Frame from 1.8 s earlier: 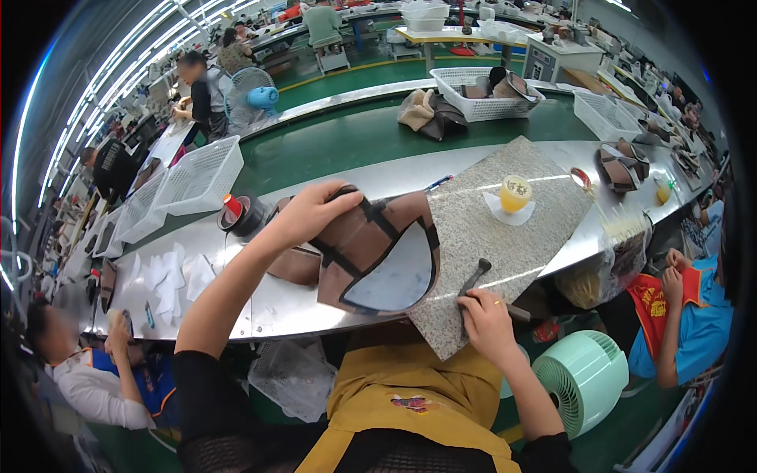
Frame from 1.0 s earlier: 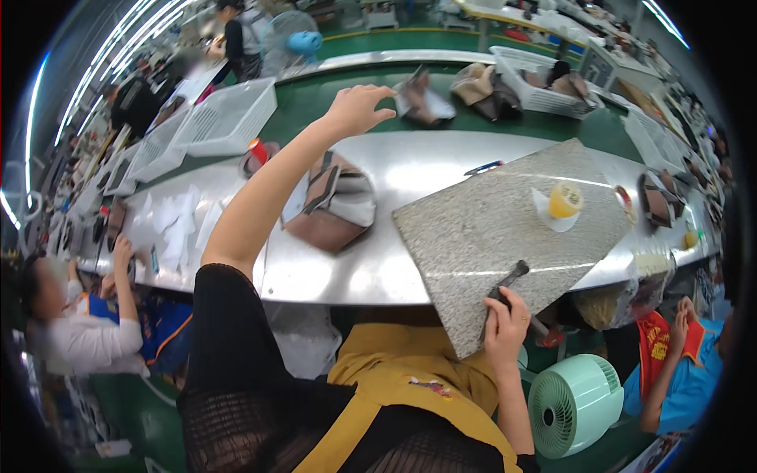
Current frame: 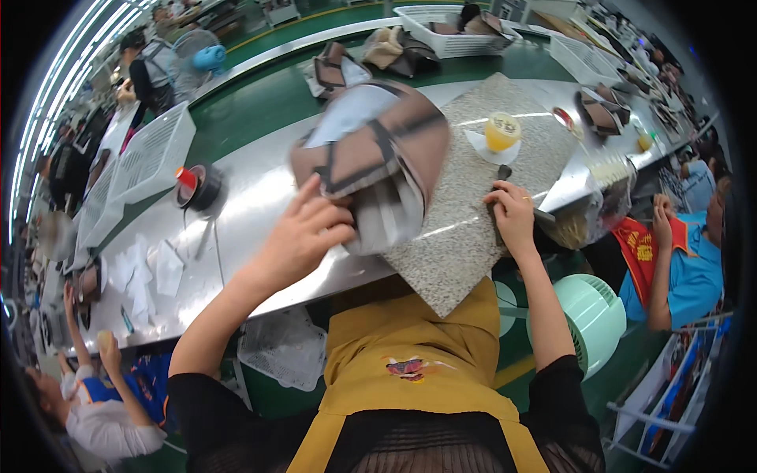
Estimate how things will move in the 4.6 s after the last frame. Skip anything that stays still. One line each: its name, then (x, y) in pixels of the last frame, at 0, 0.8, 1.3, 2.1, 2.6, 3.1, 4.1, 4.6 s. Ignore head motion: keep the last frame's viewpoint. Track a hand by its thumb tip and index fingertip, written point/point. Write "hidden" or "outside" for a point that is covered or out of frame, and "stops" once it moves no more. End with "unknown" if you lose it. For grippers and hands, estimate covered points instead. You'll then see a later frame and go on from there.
brown shoe upper with black straps: (373, 163) (424, 235) (424, 235) (442, 237) (440, 239) (405, 216) (409, 220) (413, 219)
yellow glue bottle: (502, 132) (499, 134) (562, 151) (435, 174) (458, 182) (473, 213) (457, 221) (440, 155)
cobbler's hammer: (511, 203) (506, 188) stops
left hand: (334, 233)/(343, 233) (459, 158)/(468, 156) (457, 142)/(463, 138) (435, 244)/(429, 225) (433, 248)/(427, 229) (386, 207)/(392, 205) (418, 236)/(408, 209) (419, 237)/(409, 208)
right hand: (499, 204)/(492, 199) (488, 140)/(497, 112) (580, 143)/(562, 135) (426, 187)/(430, 149) (451, 195)/(444, 161) (465, 225)/(464, 184) (451, 235)/(443, 196) (433, 169)/(429, 134)

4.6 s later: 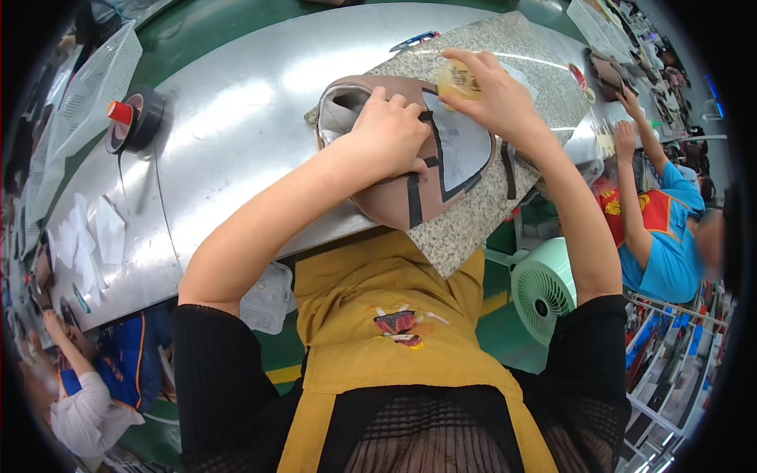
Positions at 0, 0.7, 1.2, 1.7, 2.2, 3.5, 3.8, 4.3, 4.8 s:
yellow glue bottle: (458, 82) (503, 135) (500, 154) (470, 89) (470, 98) (499, 113) (470, 168) (556, 78) (522, 77)
right hand: (446, 96)/(447, 54) (487, 153)/(497, 98) (489, 168)/(494, 115) (457, 101)/(459, 57) (458, 107)/(466, 60) (485, 125)/(490, 80) (461, 180)/(465, 129) (541, 78)/(561, 49) (508, 81)/(527, 50)

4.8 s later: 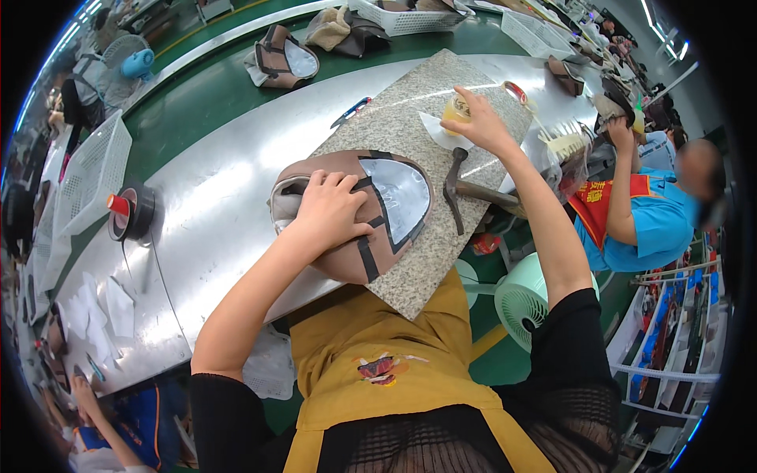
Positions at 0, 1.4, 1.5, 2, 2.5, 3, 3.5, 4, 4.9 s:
brown shoe upper with black straps: (355, 213) (353, 218) (353, 218) (353, 218) (358, 216) (351, 222) (330, 198) (331, 219) (351, 250)
yellow glue bottle: (457, 115) (461, 96) stops
cobbler's hammer: (468, 190) (468, 190) (468, 190) (464, 190) (474, 183) (477, 175) stops
white paper piece: (441, 131) (447, 114) stops
left hand: (369, 231)/(359, 200) (460, 111)/(469, 83) (463, 108)/(471, 82) (409, 121)/(404, 94) (299, 237)/(303, 215) (283, 219)/(304, 215) (349, 285)/(316, 235) (292, 297)/(273, 251) (239, 269)/(272, 243)
right hand: (444, 123)/(456, 86) (465, 102)/(464, 102) (473, 100)/(473, 97) (476, 200)/(475, 179) (474, 197)/(470, 180) (429, 283)/(436, 260) (399, 283)/(410, 274) (438, 221)/(447, 217) (398, 306)/(387, 283)

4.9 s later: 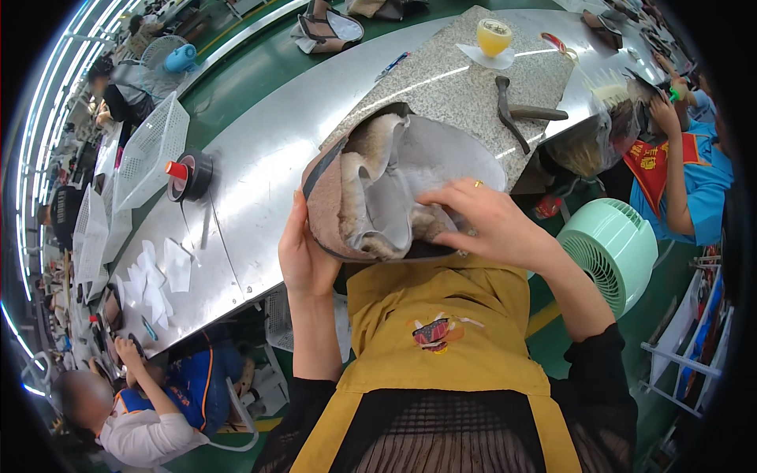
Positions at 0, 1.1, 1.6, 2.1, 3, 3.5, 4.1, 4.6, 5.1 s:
brown shoe upper with black straps: (400, 187) (345, 140) (400, 180) (419, 220) (459, 304) (456, 305) (460, 305) (469, 284) (483, 267)
left hand: (286, 197)/(317, 170) (255, 181)/(265, 156) (299, 189)/(311, 174) (308, 204)/(346, 175) (458, 304)/(455, 286) (457, 316)/(451, 301) (458, 322)/(457, 307) (446, 272)/(439, 268) (466, 238)/(465, 225)
right hand: (444, 231)/(431, 206) (512, 232)/(519, 227) (431, 220)/(428, 192) (496, 238)/(502, 199) (497, 317)/(491, 308) (481, 261)/(470, 241) (490, 306)/(481, 297) (497, 265)/(498, 260) (491, 238)/(495, 231)

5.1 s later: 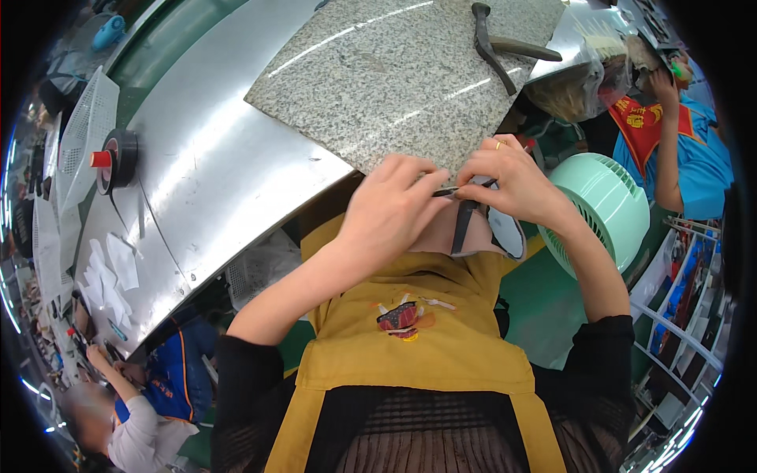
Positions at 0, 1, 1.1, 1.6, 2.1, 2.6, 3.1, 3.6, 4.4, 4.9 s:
cobbler's hammer: (499, 46) (499, 46) (499, 46) (499, 46) (499, 46) (499, 47) (527, 170) (519, 189) (528, 193) (502, 210)
left hand: (436, 197)/(435, 181) (451, 185)/(451, 179) (448, 186)/(452, 180) (446, 188)/(454, 181) (442, 191)/(453, 181) (435, 201)/(460, 185) (440, 201)/(455, 188) (437, 199)/(451, 188) (424, 202)/(447, 185) (419, 198)/(439, 186)
right hand: (467, 195)/(471, 187) (480, 186)/(482, 178) (481, 187)/(481, 178) (479, 188)/(480, 178) (470, 186)/(472, 179) (520, 53)/(510, 31) (521, 176)/(510, 159) (510, 210)/(499, 172) (509, 217)/(499, 175) (506, 219)/(486, 181)

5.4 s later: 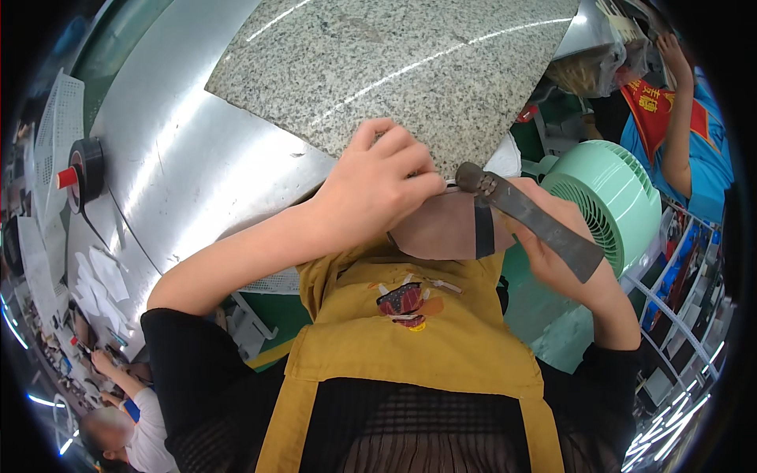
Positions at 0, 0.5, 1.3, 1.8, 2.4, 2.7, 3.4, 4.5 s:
brown shoe upper with black straps: (452, 222) (448, 225) (439, 230) (443, 224) (436, 229) (432, 227) (437, 226) (437, 232)
cobbler's hammer: (520, 213) (505, 218) (492, 227) (507, 210) (486, 228) (471, 231) (503, 217) (507, 226)
left hand: (414, 192)/(434, 182) (414, 192)/(434, 185) (405, 192)/(427, 184) (394, 197)/(419, 190) (389, 200)/(409, 193) (388, 200)/(404, 192) (386, 203)/(390, 198) (408, 195)/(414, 188)
right hand: (513, 231)/(498, 190) (512, 225)/(493, 184) (498, 236)/(478, 192) (496, 239)/(481, 189) (492, 243)/(467, 195) (481, 240)/(462, 198) (474, 251)/(454, 197) (496, 238)/(485, 205)

